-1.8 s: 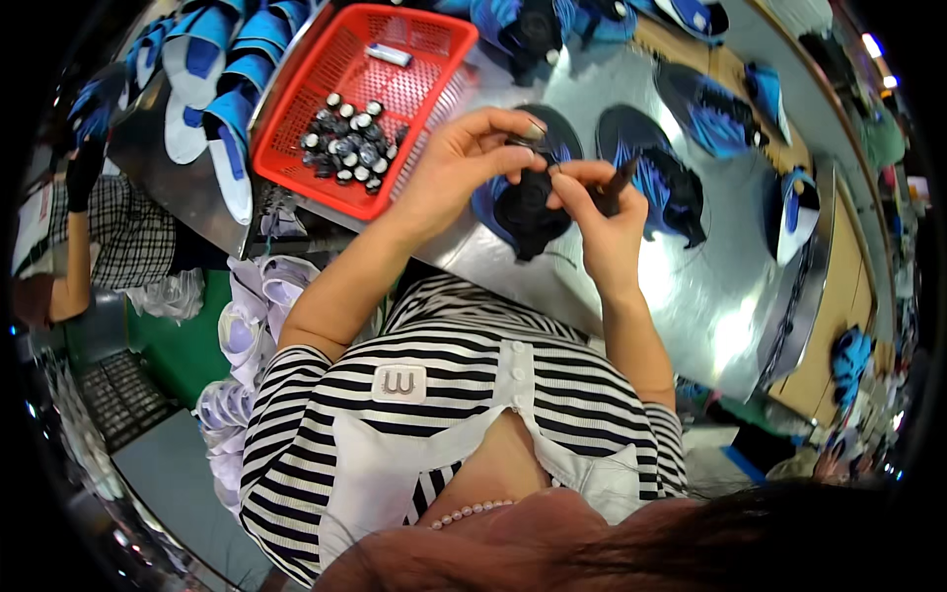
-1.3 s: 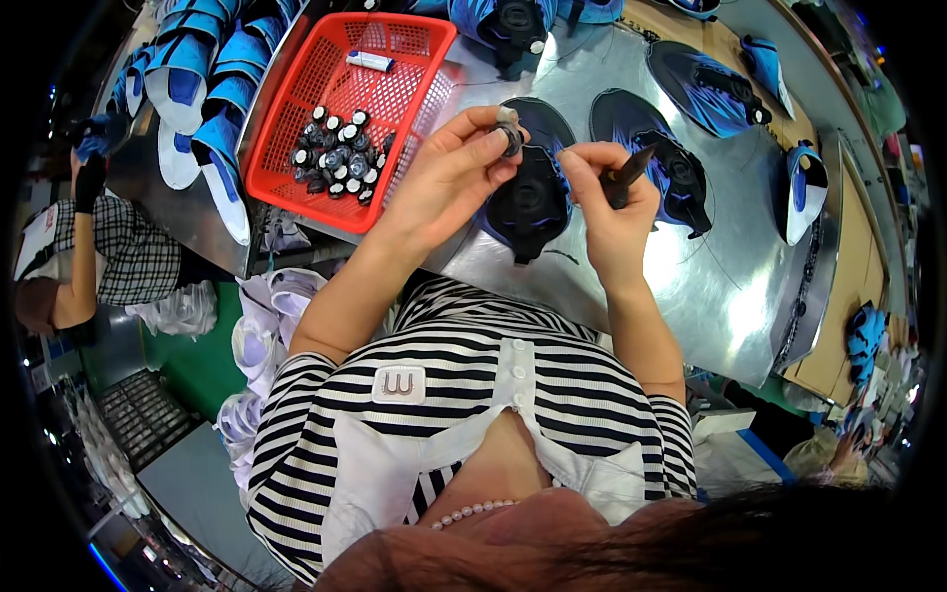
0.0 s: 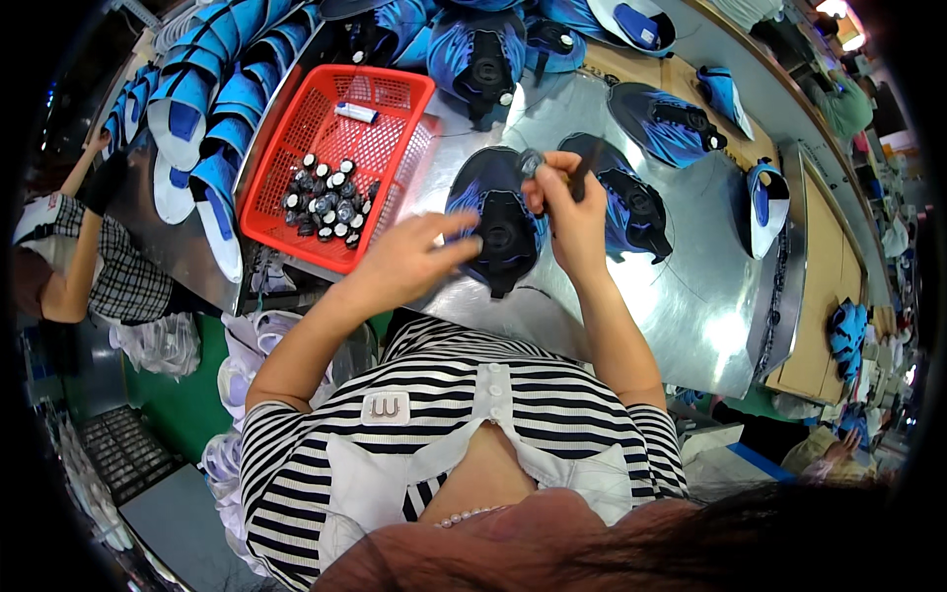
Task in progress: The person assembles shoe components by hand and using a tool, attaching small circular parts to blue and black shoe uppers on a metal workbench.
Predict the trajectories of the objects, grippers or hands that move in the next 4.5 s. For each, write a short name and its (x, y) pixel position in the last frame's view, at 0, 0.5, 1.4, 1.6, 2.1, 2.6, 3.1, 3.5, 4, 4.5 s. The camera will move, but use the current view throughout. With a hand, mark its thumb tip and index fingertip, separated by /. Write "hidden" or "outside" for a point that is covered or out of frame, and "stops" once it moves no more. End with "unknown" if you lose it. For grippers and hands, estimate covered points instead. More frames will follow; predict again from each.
black thread snips: (582, 175) (600, 197) (591, 192) (572, 194) (567, 201) (561, 207) (594, 187) (590, 203) (583, 213) (576, 223)
round black lace dial: (530, 163) (549, 186) (546, 185) (528, 187) (522, 210) hidden hidden hidden hidden (528, 223)
left hand: (458, 262)/(471, 241) (513, 214)/(506, 229) (504, 226)/(504, 238) (496, 222)/(490, 234) (511, 221)/(519, 214) (516, 244)/(518, 220) (505, 198)/(522, 190) (512, 224)/(519, 207) (512, 232)/(517, 235) (514, 223)/(519, 221)
right hand: (542, 171)/(539, 164) (562, 195)/(552, 184) (561, 192)/(551, 189) (540, 196)/(534, 191) (530, 219)/(528, 209) (522, 218)/(522, 220) (575, 180)/(565, 194) (560, 199)/(553, 213) (545, 231)/(542, 215) (542, 231)/(543, 227)

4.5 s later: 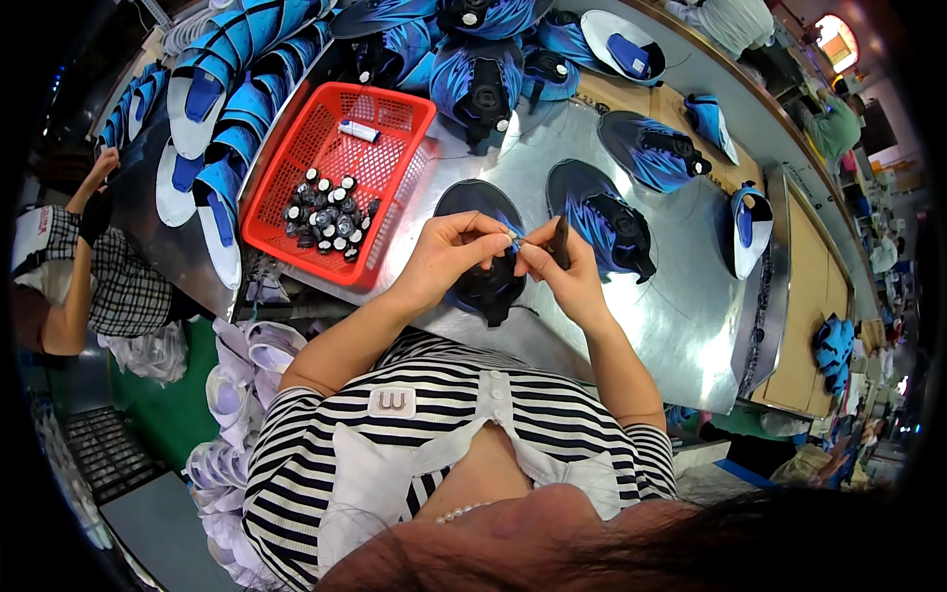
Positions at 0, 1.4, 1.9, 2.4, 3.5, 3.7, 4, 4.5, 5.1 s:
black thread snips: (561, 241) (581, 222) (575, 214) (563, 253) (536, 252) (536, 250) (639, 186) (731, 129) (773, 185)
blue and black shoe upper: (482, 255) (482, 255) (482, 255) (482, 255) (482, 255) (482, 255) (515, 277) (622, 110) (621, 102)
blue and black shoe upper: (601, 219) (601, 219) (601, 219) (601, 219) (601, 219) (601, 219) (601, 219) (601, 219) (572, 215)
blue and black shoe upper: (710, 124) (710, 124) (710, 124) (710, 124) (710, 124) (710, 124) (710, 124) (710, 110) (750, 141)
round black lace dial: (515, 241) hidden hidden (505, 245) (515, 245) (520, 243) (489, 268) hidden hidden
left hand: (502, 241)/(507, 240) (472, 202)/(484, 213) (500, 235)/(498, 244) (490, 253)/(498, 249) (515, 250)/(515, 245) (523, 250)/(519, 252) (490, 253)/(486, 268) (602, 107)/(630, 97) (557, 289)/(605, 263)
right hand: (528, 249)/(529, 246) (554, 218)/(552, 208) (542, 213)/(533, 215) (527, 256)/(525, 253) (543, 275)/(542, 233) (553, 269)/(551, 236) (605, 252)/(609, 243) (720, 127)/(732, 119) (772, 167)/(765, 169)

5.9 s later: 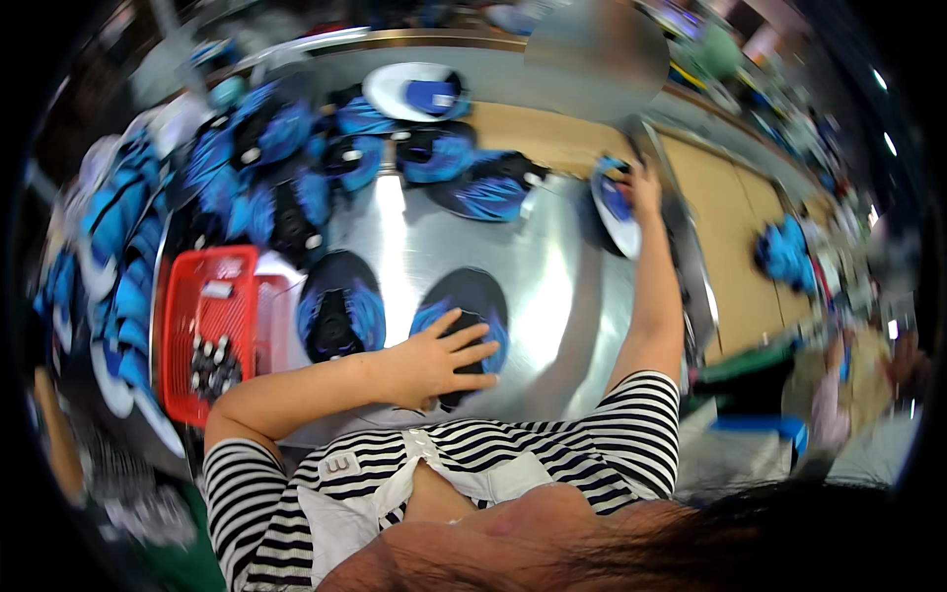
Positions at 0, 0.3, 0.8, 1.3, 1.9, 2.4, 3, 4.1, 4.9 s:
black thread snips: hidden hidden (632, 336) (567, 354) (395, 387) (377, 401) (368, 408) (368, 390) (376, 392)
blue and black shoe upper: (340, 308) (340, 308) (340, 308) (360, 305) (361, 376) stops
blue and black shoe upper: (462, 329) (447, 350) stops
blue and black shoe upper: (617, 204) (631, 166) (574, 273) stops
round black lace dial: hidden hidden hidden hidden (315, 382) (321, 382) (326, 382) (338, 411) (336, 381)
left hand: (433, 403)/(495, 381) (316, 344)/(316, 313) (245, 337)/(235, 327) (361, 311)/(360, 298) (316, 393)/(311, 359) (322, 393)/(323, 360) (327, 392)/(320, 353) (334, 421)/(322, 380) (320, 389)/(331, 366)
right hand: (635, 161)/(640, 157) (661, 165)/(661, 160) (663, 321)/(647, 306) (395, 352)/(369, 342) (355, 391)/(358, 389) (353, 394)/(350, 390) (361, 392)/(353, 388) (349, 424)/(339, 386) (344, 394)/(338, 367)

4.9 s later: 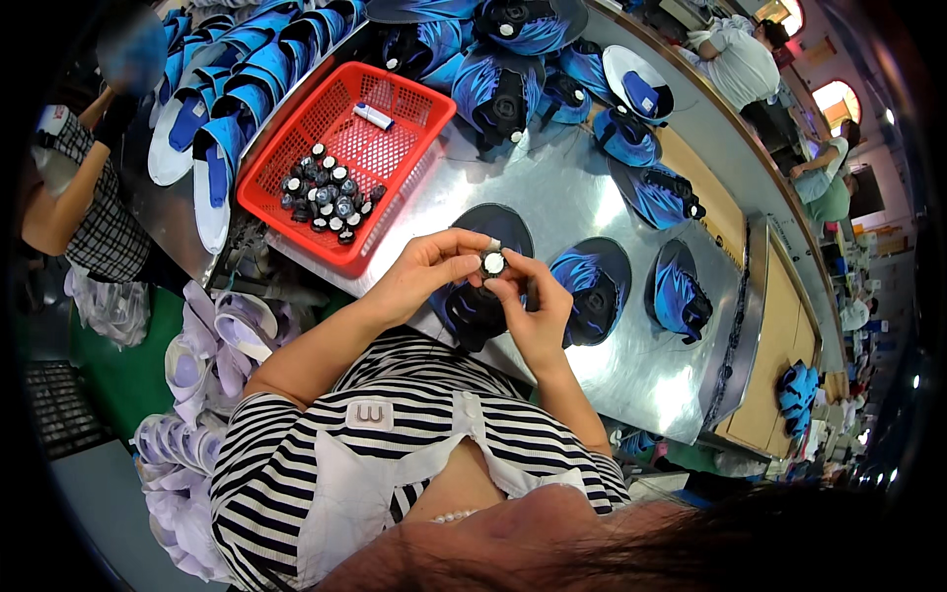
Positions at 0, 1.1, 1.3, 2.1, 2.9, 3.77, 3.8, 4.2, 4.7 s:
black thread snips: (531, 293) (544, 279) (555, 277) (547, 234) (550, 228) (547, 237) (548, 240) (546, 239) (603, 239)
round black lace dial: (493, 263) (488, 273) (487, 276) hidden (510, 221) hidden hidden hidden hidden
left hand: (475, 263)/(492, 248) (480, 283)/(486, 262) (479, 292)/(488, 268) (485, 300)/(492, 299) (466, 238)/(456, 243) (483, 251)/(484, 242) (484, 252)/(489, 240) (499, 272)/(503, 260) (485, 222)/(504, 224)
right hand: (490, 281)/(508, 251) (510, 279)/(507, 278) (516, 284)/(514, 287) (519, 229)/(517, 228) (520, 229)/(514, 224) (512, 245)/(512, 244) (513, 248)/(515, 246) (510, 245)/(509, 249) (594, 221)/(576, 232)

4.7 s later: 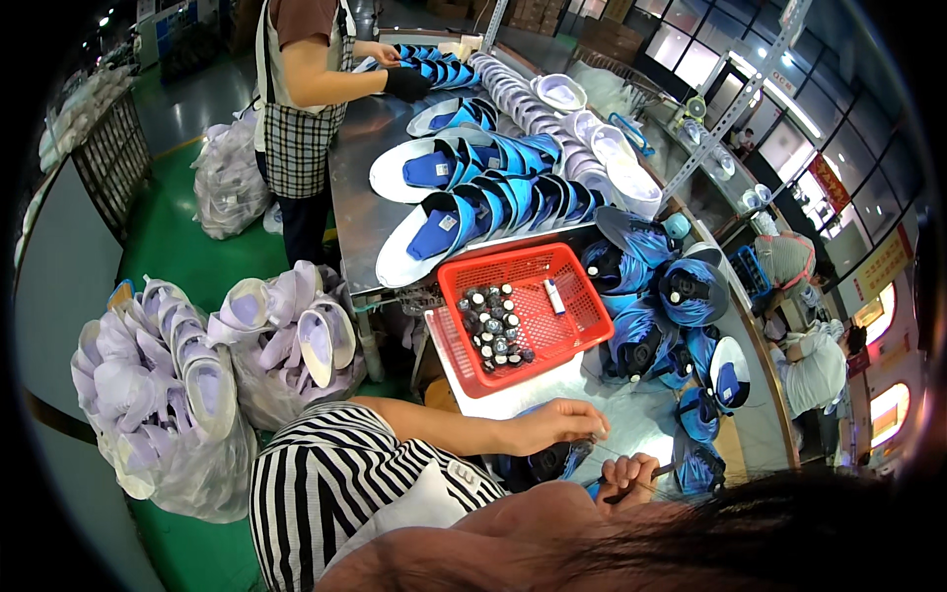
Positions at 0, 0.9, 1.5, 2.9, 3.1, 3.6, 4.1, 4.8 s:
black thread snips: (657, 472) (640, 470) (630, 469) (595, 470) (611, 462) (660, 471) (648, 470) (633, 468)
left hand: (596, 423)/(604, 431) (602, 465)/(594, 467) (587, 460)/(588, 463) (582, 455)/(574, 450) (590, 446)/(580, 454) (592, 411)/(594, 424) (600, 455)/(594, 454) (585, 452)/(580, 454)
right hand: (658, 458)/(643, 460) (600, 467)/(606, 459) (594, 464)/(593, 463) (582, 480)/(601, 451) (601, 472)/(613, 461) (627, 460)/(639, 450) (630, 456)/(625, 457) (600, 459)/(604, 450)

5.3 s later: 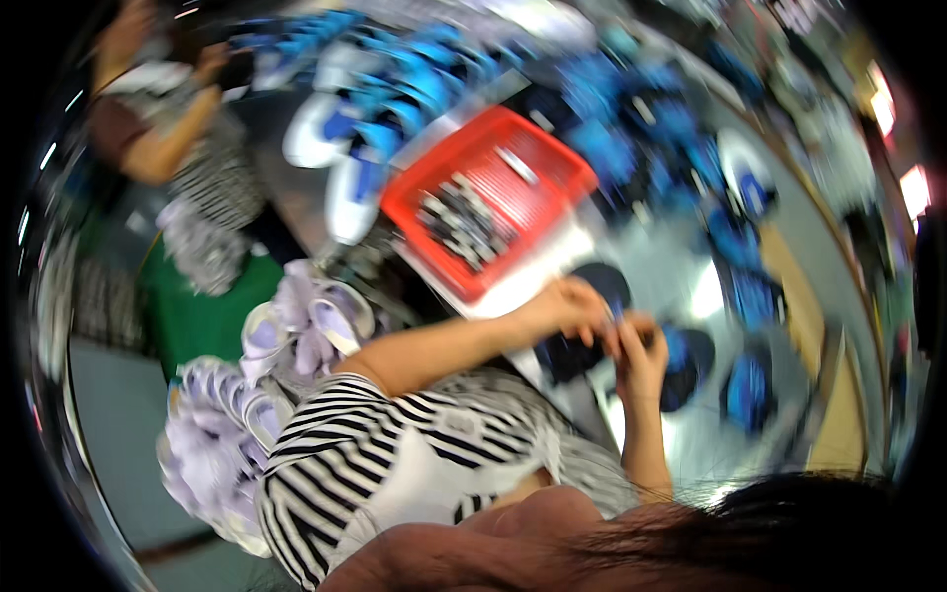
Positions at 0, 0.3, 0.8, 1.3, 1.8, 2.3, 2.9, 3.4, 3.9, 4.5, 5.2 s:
black thread snips: (659, 322) (651, 324) (654, 323) (614, 361) (624, 343) (629, 336) (657, 333) hidden hidden hidden (685, 316)
blue and black shoe upper: (583, 321) (583, 321) (583, 321) (583, 321) (583, 321) (583, 321) (579, 349) (708, 242) (715, 224) stops
blue and black shoe upper: (681, 366) (681, 366) (681, 366) (681, 366) (681, 366) (681, 366) (681, 366) (674, 368) (592, 301) (579, 305) (579, 305)
round black lace dial: hidden (596, 313) (596, 316) (596, 319) (596, 322) (584, 326) (568, 331) (648, 280) (696, 246) stops
left hand: (601, 316)/(605, 319) (595, 315)/(598, 316) (607, 313)/(607, 317) (596, 309)/(595, 313) (602, 322)/(600, 325) (604, 325)/(602, 322) (578, 313)/(573, 330) (716, 277)/(721, 273) (592, 208)/(606, 188) (452, 183)/(461, 173) (593, 268)/(600, 253)
right hand: (624, 324)/(623, 326) (620, 325)/(619, 326) (630, 322)/(630, 322) (596, 374)/(601, 353) (606, 357)/(609, 333) (614, 353)/(627, 309) (668, 338)/(670, 332) (714, 363)/(717, 355) (606, 303)/(609, 281) (604, 338)/(599, 324) (643, 301)/(644, 289)

